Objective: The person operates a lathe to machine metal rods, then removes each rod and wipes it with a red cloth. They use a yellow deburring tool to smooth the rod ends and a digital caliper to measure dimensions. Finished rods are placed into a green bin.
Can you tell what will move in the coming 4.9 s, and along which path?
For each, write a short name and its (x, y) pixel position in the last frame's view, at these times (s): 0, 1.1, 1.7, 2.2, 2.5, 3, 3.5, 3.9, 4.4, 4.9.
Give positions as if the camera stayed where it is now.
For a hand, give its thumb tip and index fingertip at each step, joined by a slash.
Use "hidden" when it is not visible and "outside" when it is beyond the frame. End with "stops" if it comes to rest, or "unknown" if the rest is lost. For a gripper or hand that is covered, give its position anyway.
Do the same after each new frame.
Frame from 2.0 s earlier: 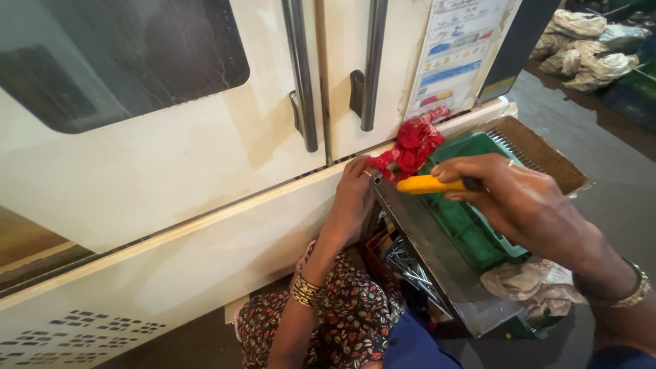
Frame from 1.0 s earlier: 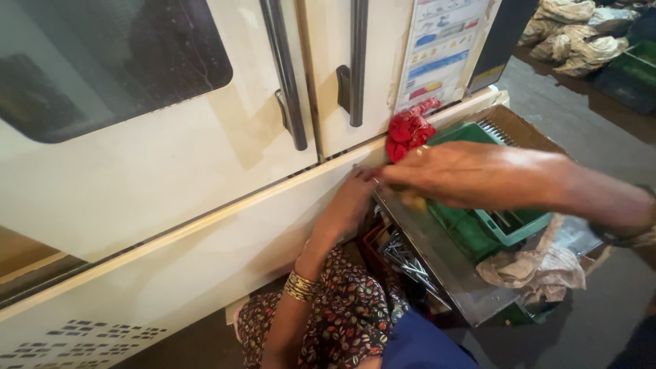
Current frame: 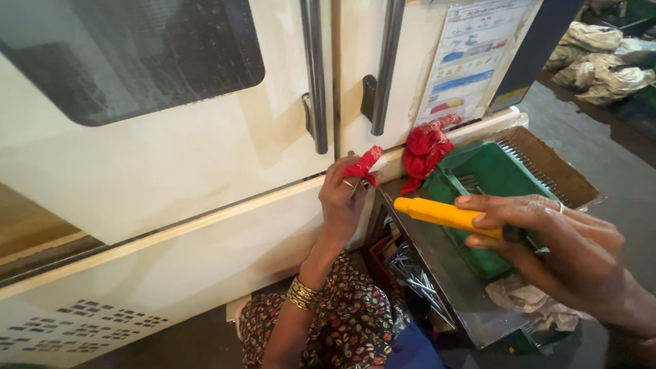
yellow deburring tool: (451, 216) (413, 199) (430, 192) (408, 199) (353, 203) hidden (443, 167) (445, 234) (462, 241) (462, 241)
hollow metal rod: (362, 176) (356, 174) (358, 183) (357, 183) (360, 186) (348, 172) (346, 187) (347, 188) (416, 225) (433, 217)
left hand: (364, 180)/(367, 166) (364, 184)/(365, 173) (360, 180)/(358, 167) (355, 182)/(359, 166) (360, 182)/(359, 169) (361, 180)/(361, 168) (354, 183)/(351, 170) (354, 186)/(352, 175) (411, 219)/(417, 219) (406, 233)/(412, 229)
right hand: (481, 243)/(480, 210) (448, 190)/(436, 168) (496, 202)/(495, 178) (488, 216)/(496, 198) (445, 231)/(448, 208) (420, 224)/(424, 204) (505, 174)/(520, 162) (456, 256)/(459, 244) (446, 228)/(435, 216) (444, 220)/(453, 203)

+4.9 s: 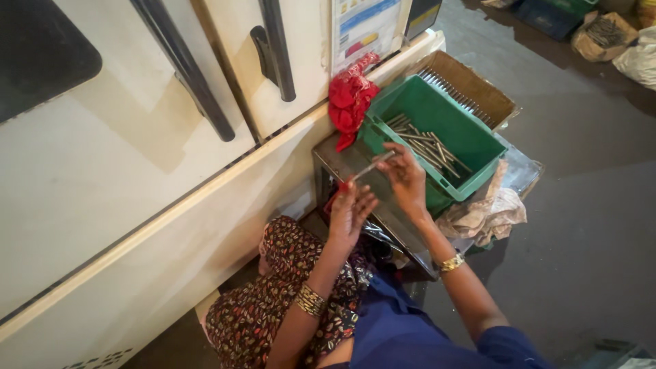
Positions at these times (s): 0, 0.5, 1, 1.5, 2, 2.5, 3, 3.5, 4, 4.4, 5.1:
hollow metal rod: (371, 167) (386, 165) (385, 168) (382, 160) (359, 200) (362, 206) (336, 209) (316, 222) (347, 216) (390, 239) (356, 237)
left hand: (349, 189)/(354, 182) (323, 202)/(323, 200) (327, 203)/(328, 201) (334, 197)/(329, 190) (364, 201)/(349, 177) (362, 210)/(356, 192) (336, 216)/(321, 197) (314, 218)/(295, 201) (353, 220)/(345, 199) (386, 243)/(387, 222) (348, 258)/(333, 234)
right hand: (382, 167)/(387, 147) (377, 168)/(381, 157) (378, 172)/(381, 163) (393, 157)/(395, 150) (370, 183)/(363, 179) (365, 192)/(352, 183) (356, 196)/(347, 192) (322, 237)/(318, 225) (346, 214)/(334, 203) (358, 226)/(354, 199) (359, 238)/(366, 215)

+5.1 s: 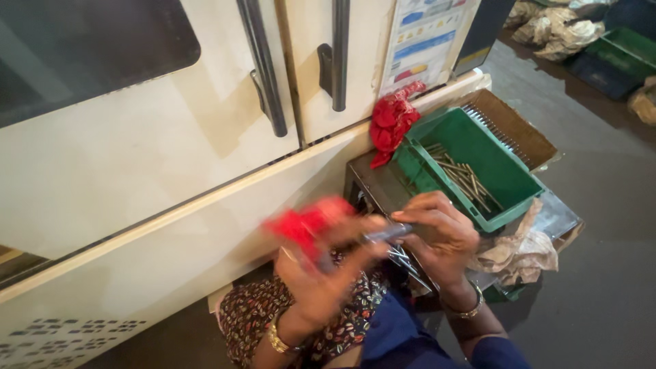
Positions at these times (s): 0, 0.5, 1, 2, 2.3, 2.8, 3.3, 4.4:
hollow metal rod: (387, 233) (374, 204) (352, 192) (501, 117) (517, 148) (534, 157) hidden hidden
sliding lathe door with window: (149, 108) (149, 108) (149, 108) (176, 130) (208, 136) (212, 144) (161, 172) outside
left hand: (377, 252)/(366, 228) (341, 197)/(344, 195) (342, 197)/(323, 172) (273, 68)/(208, 82) (271, 74)/(215, 68) (223, 78)/(236, 110) (163, 132)/(166, 142) outside
right hand: (389, 234)/(399, 213) (363, 208)/(373, 194) (370, 201)/(368, 192) (500, 131)/(500, 130) (512, 151)/(528, 157) (529, 156)/(539, 163) (543, 137)/(549, 137) (144, 66)/(146, 73)

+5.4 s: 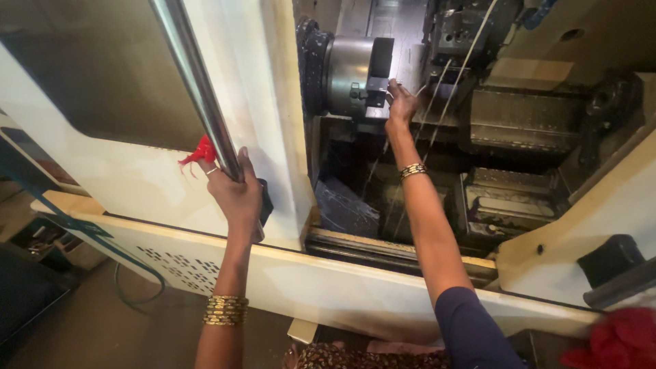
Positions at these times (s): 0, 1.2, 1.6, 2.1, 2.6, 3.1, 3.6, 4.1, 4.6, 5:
sliding lathe door with window: (164, 159) (170, 170) (167, 167) (171, 168) (243, 184) (267, 209) (323, 199) (360, 218) (423, 209) (420, 208)
hollow metal rod: (390, 93) (407, 87) (405, 86) (410, 89) hidden hidden hidden hidden hidden hidden
left hand: (245, 152)/(219, 145) (251, 158)/(229, 154) (245, 158)/(220, 152) (249, 164)/(231, 164) (256, 162)/(252, 168) (288, 175)/(285, 184) (339, 177)/(336, 188) (442, 213)/(409, 186) (567, 235)/(536, 207) (555, 231)/(531, 218)
right hand: (393, 82)/(394, 83) (410, 82)/(409, 86) (409, 83)/(408, 89) (409, 89)/(414, 90) (490, 177)/(537, 143) outside outside outside (652, 353)/outside (621, 330)/(635, 325)

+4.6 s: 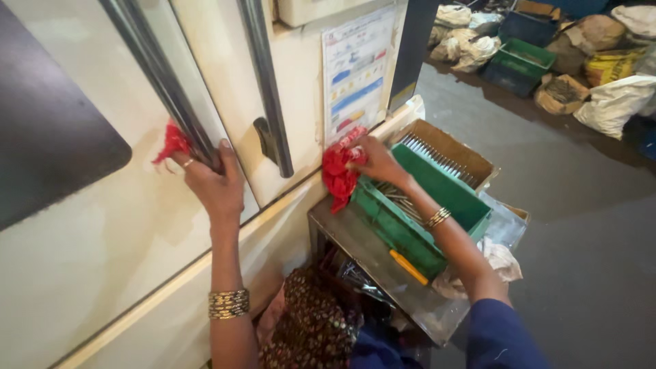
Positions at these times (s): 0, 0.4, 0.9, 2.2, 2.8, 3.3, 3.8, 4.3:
red patterned cloth: (342, 167) (346, 178) (326, 250) (280, 300) (325, 202) (346, 169) (343, 178) (343, 178)
left hand: (223, 141)/(188, 138) (214, 145)/(192, 148) (330, 263)/(281, 245) (287, 280)/(264, 274) (324, 282)/(294, 268) (307, 279)/(282, 268) (308, 279)/(297, 268) (298, 285)/(291, 277)
right hand: (350, 167)/(353, 149) (337, 166)/(341, 157) (348, 217)/(346, 216) (303, 303)/(299, 270) (343, 199)/(346, 171) (335, 199)/(337, 178) (426, 207)/(438, 202) (423, 197)/(433, 187)

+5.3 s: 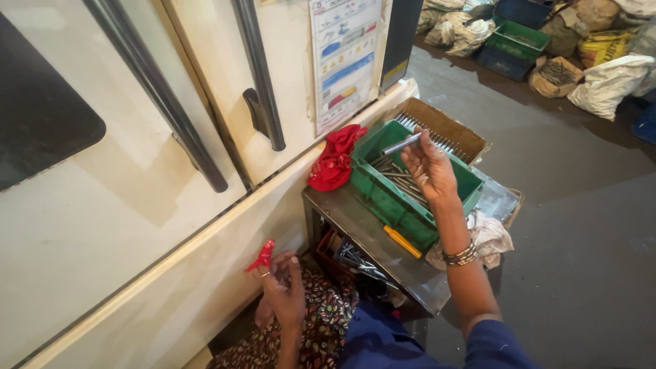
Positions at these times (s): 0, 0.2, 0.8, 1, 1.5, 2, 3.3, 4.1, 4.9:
hollow metal rod: (402, 144) (382, 169) hidden hidden hidden hidden hidden hidden hidden
dull metal rod: hidden hidden hidden hidden (370, 215) (413, 240) (380, 260) (359, 238) (344, 235)
dirty beige rag: (484, 239) (484, 239) (484, 239) (484, 239) (484, 239) (484, 239) (406, 252) (450, 301) (454, 295)
left hand: (292, 261)/(283, 252) (293, 259)/(283, 249) (241, 239)/(230, 230) (192, 211)/(169, 198) (360, 232)/(339, 200) (403, 259)/(399, 262) (393, 273)/(384, 293) (349, 263)/(354, 287) (338, 261)/(349, 282)
right hand: (429, 135)/(416, 131) (395, 148)/(386, 142) (408, 173)/(403, 166) (405, 172)/(410, 166) (367, 219)/(364, 213) (420, 232)/(417, 227) (397, 252)/(401, 239) (424, 276)/(436, 273) (441, 259)/(450, 250)

